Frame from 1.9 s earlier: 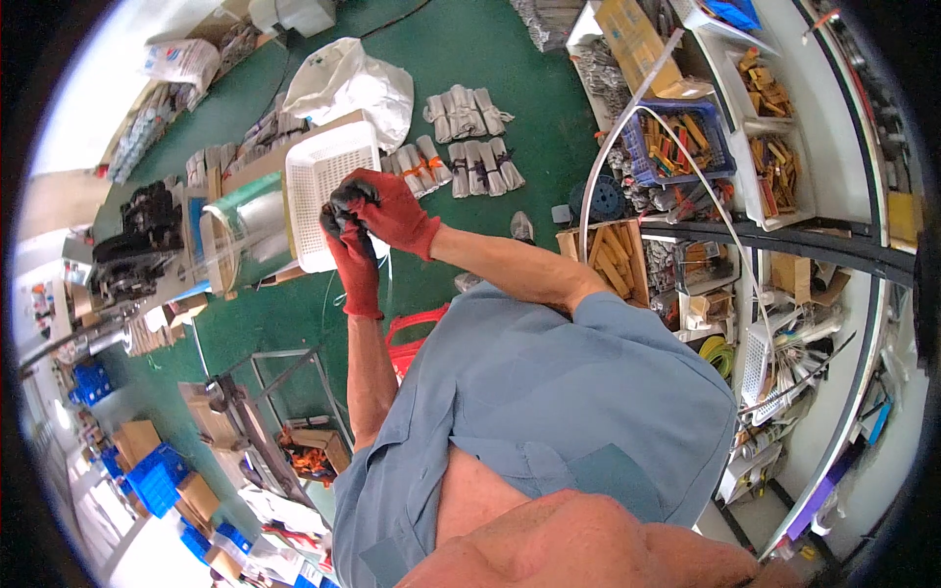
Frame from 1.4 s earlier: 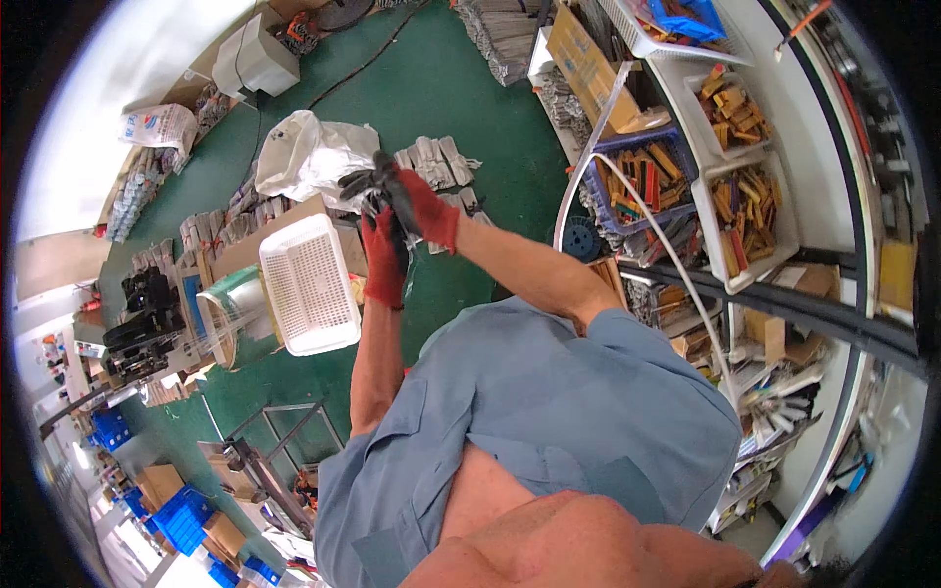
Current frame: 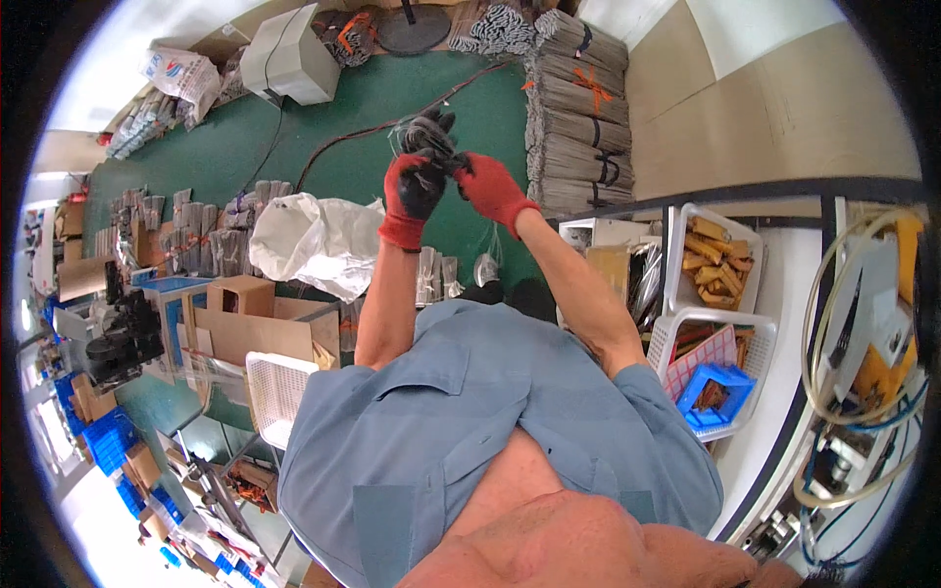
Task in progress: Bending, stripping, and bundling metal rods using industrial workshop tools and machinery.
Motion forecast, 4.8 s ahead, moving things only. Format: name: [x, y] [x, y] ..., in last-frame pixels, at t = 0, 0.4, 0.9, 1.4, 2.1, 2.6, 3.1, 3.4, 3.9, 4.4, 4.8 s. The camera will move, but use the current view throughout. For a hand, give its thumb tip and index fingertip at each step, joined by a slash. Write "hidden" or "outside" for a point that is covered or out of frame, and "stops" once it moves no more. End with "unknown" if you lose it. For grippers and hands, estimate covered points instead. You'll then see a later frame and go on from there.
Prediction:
bunch of thin grey scrap strips: [426, 140] [330, 156] [327, 111] [258, 167] [222, 197] [196, 250] [184, 266] [186, 230] [217, 194] [202, 193] [199, 254]
left hand: [434, 151]/[427, 120] [287, 143]/[301, 131] [336, 114]/[327, 115] [261, 163]/[257, 162] [225, 197]/[222, 197] [189, 248]/[192, 247] [185, 247]/[185, 256] [186, 213]/[192, 222] [239, 185]/[234, 199] [216, 175]/[214, 185] [191, 238]/[199, 236]
right hand: [451, 169]/[459, 173] [361, 158]/[371, 144] [335, 89]/[318, 89] [292, 115]/[271, 120] [217, 166]/[202, 176] [228, 193]/[223, 200] [199, 169]/[201, 179] [176, 198]/[171, 211] [181, 184]/[182, 197] [162, 227]/[156, 239] [193, 219]/[185, 231]

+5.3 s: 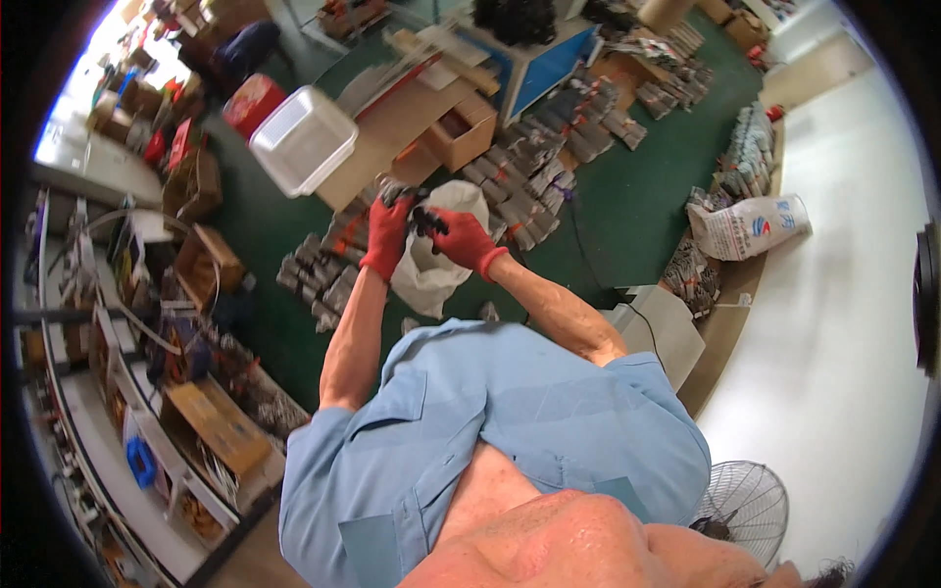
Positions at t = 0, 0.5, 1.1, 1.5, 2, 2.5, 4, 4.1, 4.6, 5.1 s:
bunch of thin grey scrap strips: [400, 196] [438, 241] [449, 249] [445, 247] [454, 195] [446, 188] hidden hidden hidden hidden
white woven sack: [438, 257] [438, 257] [438, 257] [438, 257] [438, 257] [438, 257] [440, 251] [439, 248] [436, 243] [418, 251]
left hand: [410, 193]/[411, 192] [448, 269]/[455, 250] [453, 274]/[452, 254] [441, 262]/[445, 245] [435, 204]/[438, 196] [428, 195]/[436, 177] [413, 285]/[396, 278] [412, 287]/[398, 282] [398, 386]/[393, 388] [321, 408]/[315, 405]
right hand: [433, 227]/[427, 209] [454, 234]/[433, 221] [469, 241]/[454, 227] [464, 245]/[462, 234] [460, 215]/[457, 218] [446, 195]/[445, 206] [464, 251]/[467, 243] [472, 252]/[476, 244] [481, 268]/[485, 260] [419, 317]/[419, 300]

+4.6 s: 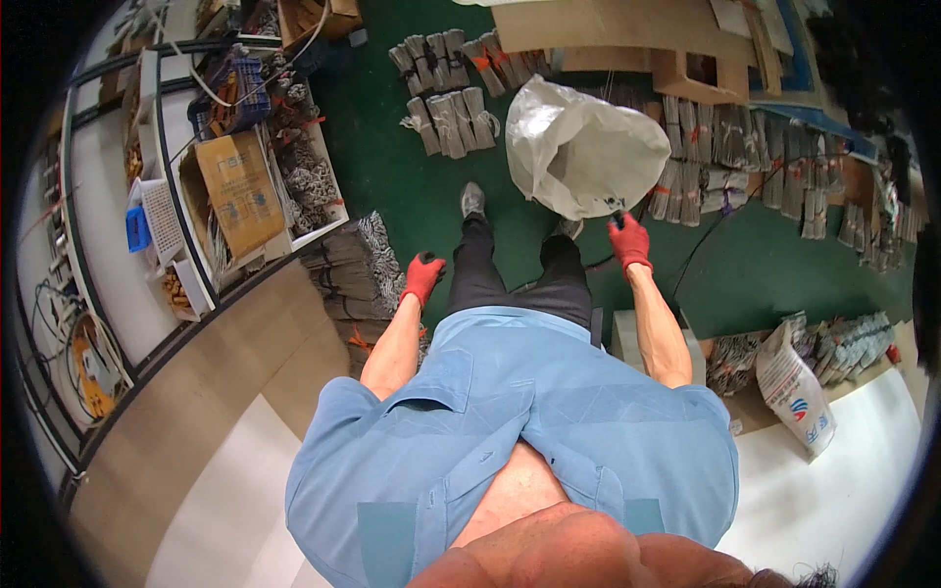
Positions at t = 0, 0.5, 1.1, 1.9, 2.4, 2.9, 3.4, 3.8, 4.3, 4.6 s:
white woven sack: [585, 150] [556, 143] [565, 145] [589, 145] [586, 137] [582, 130] [571, 133] [593, 136] stops
left hand: [442, 260]/[436, 253] [352, 229]/[349, 220] [370, 209]/[368, 203] [542, 153]/[532, 147] [549, 169]/[528, 151] [573, 178]/[564, 144] [556, 188]/[551, 171] [419, 219]/[416, 218] [337, 194]/[337, 191] [296, 152]/[298, 151]
right hand: [607, 221]/[616, 214] [511, 214]/[524, 193] [584, 220]/[609, 234] [633, 177]/[645, 175] [634, 152]/[643, 155] [650, 169]/[662, 173] [618, 193]/[627, 186] [605, 221]/[613, 217] [522, 184]/[530, 183] [433, 139]/[444, 142]

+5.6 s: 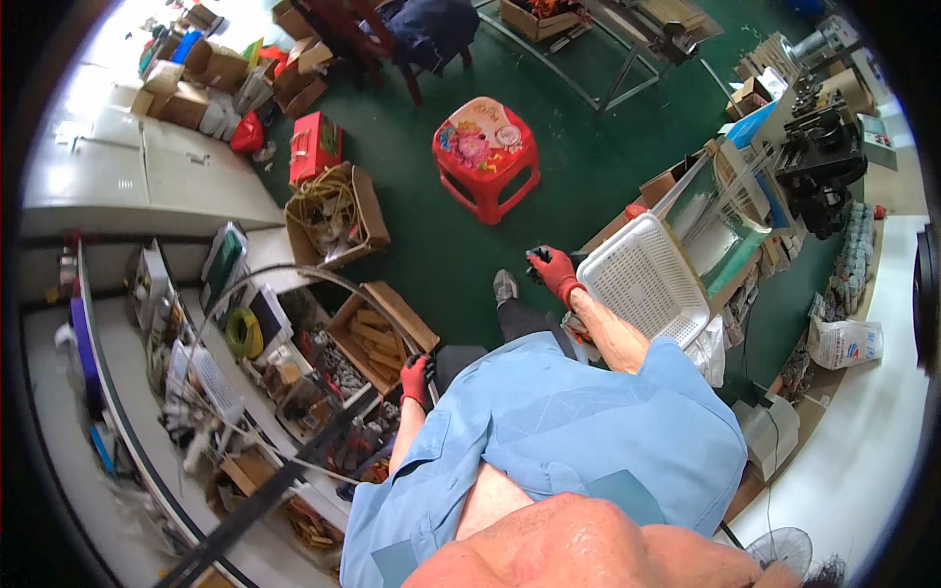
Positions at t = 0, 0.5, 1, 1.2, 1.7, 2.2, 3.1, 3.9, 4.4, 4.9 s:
left hand: [426, 359]/[425, 357] [419, 219]/[418, 218] [424, 174]/[424, 176] [435, 188]/[431, 194] [550, 59]/[546, 59] outside outside outside [592, 1]/outside outside
right hand: [531, 257]/[534, 259] [568, 242]/[568, 243] [585, 161]/[581, 165] [610, 142]/[606, 145] [672, 92]/[670, 96] [675, 40]/[673, 44] outside outside outside [654, 5]/[660, 11]

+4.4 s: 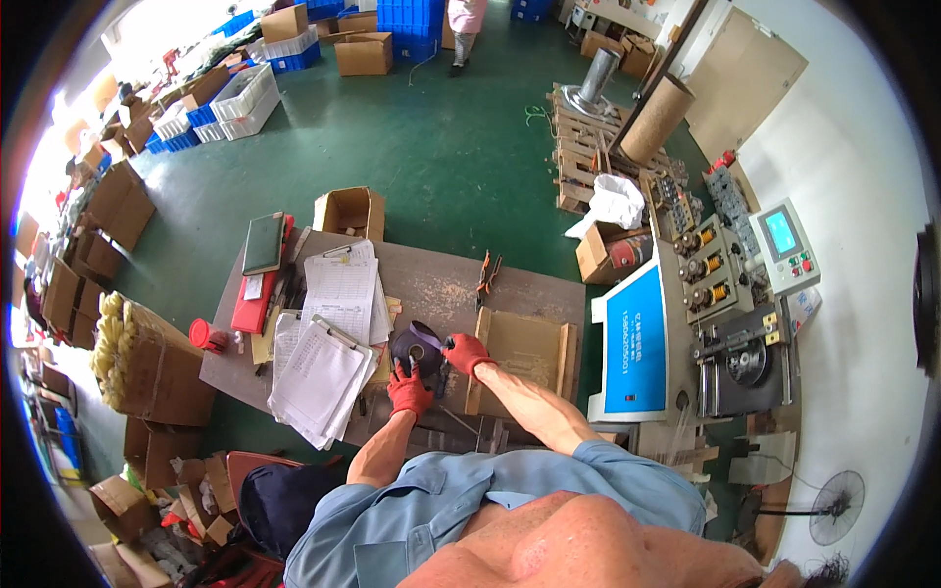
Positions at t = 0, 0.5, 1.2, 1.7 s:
left hand: [431, 393]/[413, 361] [425, 385]/[410, 354] [421, 382]/[399, 350] [459, 370]/[449, 357]
right hand: [441, 351]/[450, 341] [503, 347]/[510, 344] [570, 356]/[578, 346] [584, 371]/[593, 358]

